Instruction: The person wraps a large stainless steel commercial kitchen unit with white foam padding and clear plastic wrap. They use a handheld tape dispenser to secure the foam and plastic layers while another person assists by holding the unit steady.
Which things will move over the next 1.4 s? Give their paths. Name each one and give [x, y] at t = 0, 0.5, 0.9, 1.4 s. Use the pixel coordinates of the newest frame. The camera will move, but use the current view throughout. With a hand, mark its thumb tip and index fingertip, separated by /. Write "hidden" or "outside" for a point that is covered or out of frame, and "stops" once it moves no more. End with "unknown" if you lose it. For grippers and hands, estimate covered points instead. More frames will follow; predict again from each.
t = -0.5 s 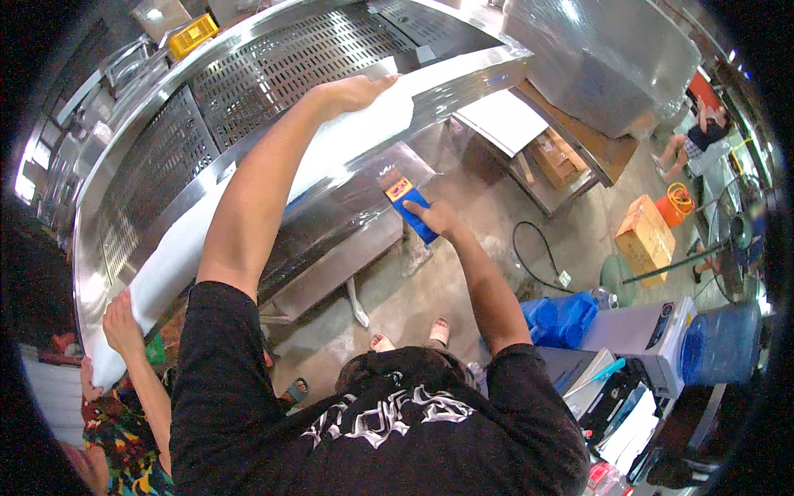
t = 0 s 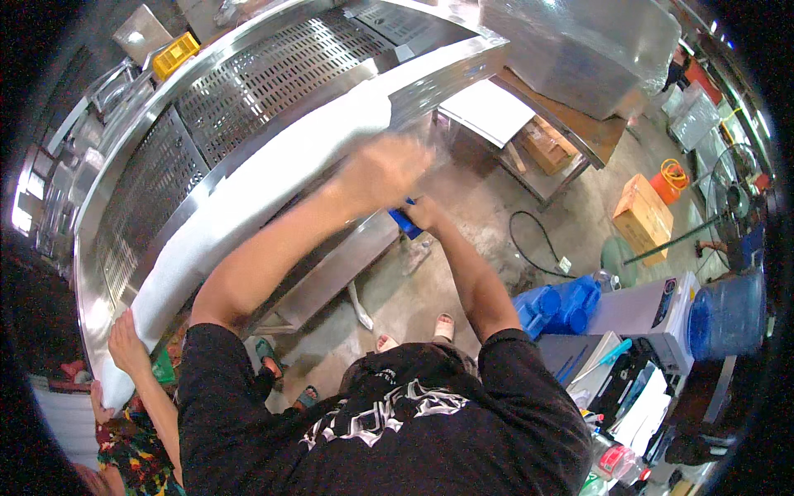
blue and orange tape dispenser: [404, 219] [404, 209] [416, 216] [434, 252]
left hand: [403, 163]/[410, 143] [361, 196]/[378, 168] [367, 209]/[368, 168] [343, 224]/[329, 197]
right hand: [392, 200]/[405, 210] [390, 206]/[414, 209] [412, 220]/[422, 228] [438, 241]/[424, 251]

